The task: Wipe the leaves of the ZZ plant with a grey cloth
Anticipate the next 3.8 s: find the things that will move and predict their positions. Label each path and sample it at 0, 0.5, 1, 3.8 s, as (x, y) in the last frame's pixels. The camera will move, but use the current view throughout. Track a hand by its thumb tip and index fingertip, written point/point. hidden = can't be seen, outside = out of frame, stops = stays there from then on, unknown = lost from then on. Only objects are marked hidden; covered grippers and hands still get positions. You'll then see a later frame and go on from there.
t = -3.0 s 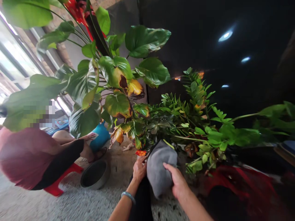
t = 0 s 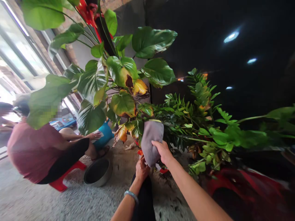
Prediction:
grey cloth: (152, 142) (157, 142) (163, 136) (241, 201)
right hand: (152, 142)/(151, 142) (158, 147)/(157, 146) (166, 135)/(165, 135) (255, 190)/(246, 185)

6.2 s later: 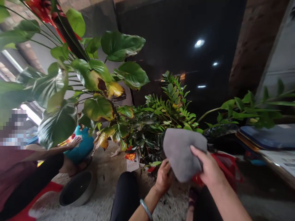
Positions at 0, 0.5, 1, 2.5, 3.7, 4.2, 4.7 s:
grey cloth: (184, 152) (172, 159) (171, 169) (167, 127) (141, 148) (133, 147) (135, 152)
left hand: (172, 170)/(175, 162) (168, 170)/(174, 165) (163, 166)/(170, 167) (141, 161)/(142, 153) (138, 158)/(139, 156) (132, 153)/(137, 152) (130, 153)/(137, 150)
right hand: (189, 147)/(188, 144) (177, 152)/(177, 149) (174, 165)/(173, 165) (169, 127)/(169, 126) (141, 146)/(141, 146) (133, 148)/(132, 148) (133, 151)/(132, 150)

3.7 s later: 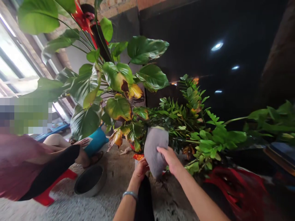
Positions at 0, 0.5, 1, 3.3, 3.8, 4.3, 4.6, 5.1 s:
grey cloth: (156, 150) (148, 149) (149, 153) (168, 172) (149, 164) (155, 164) (174, 143) (172, 150)
left hand: (150, 160)/(151, 158) (143, 154)/(148, 153) (142, 153)/(148, 152) (147, 156)/(148, 154) unknown
right hand: (156, 148)/(155, 148) (148, 149)/(147, 149) (148, 152)/(147, 151) (169, 163)/(167, 165) (149, 158)/(150, 159) (157, 159)/(158, 159) (179, 142)/(180, 140) (172, 149)/(175, 148)

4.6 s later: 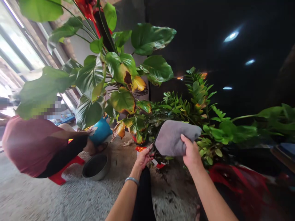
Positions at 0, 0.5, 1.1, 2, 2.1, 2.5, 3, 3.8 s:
grey cloth: (176, 138) (173, 144) (172, 142) outside outside (213, 206) (194, 189) (253, 182)
left hand: (150, 148)/(152, 147) (150, 149)/(151, 148) (151, 148)/(153, 148) (200, 160)/(208, 154) (192, 159)/(200, 155) (172, 163)/(177, 157) (174, 170)/(177, 163) (171, 168)/(176, 160)
right hand: (181, 136)/(182, 135) (173, 142)/(176, 142) (173, 143)/(174, 144) outside unknown

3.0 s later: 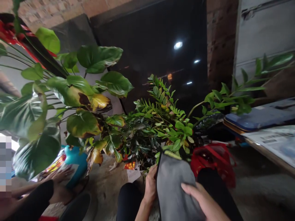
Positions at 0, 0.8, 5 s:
grey cloth: (177, 187) (215, 156) (159, 144)
right hand: (186, 175)/(185, 175) (224, 155)/(223, 151) (161, 150)/(162, 147)

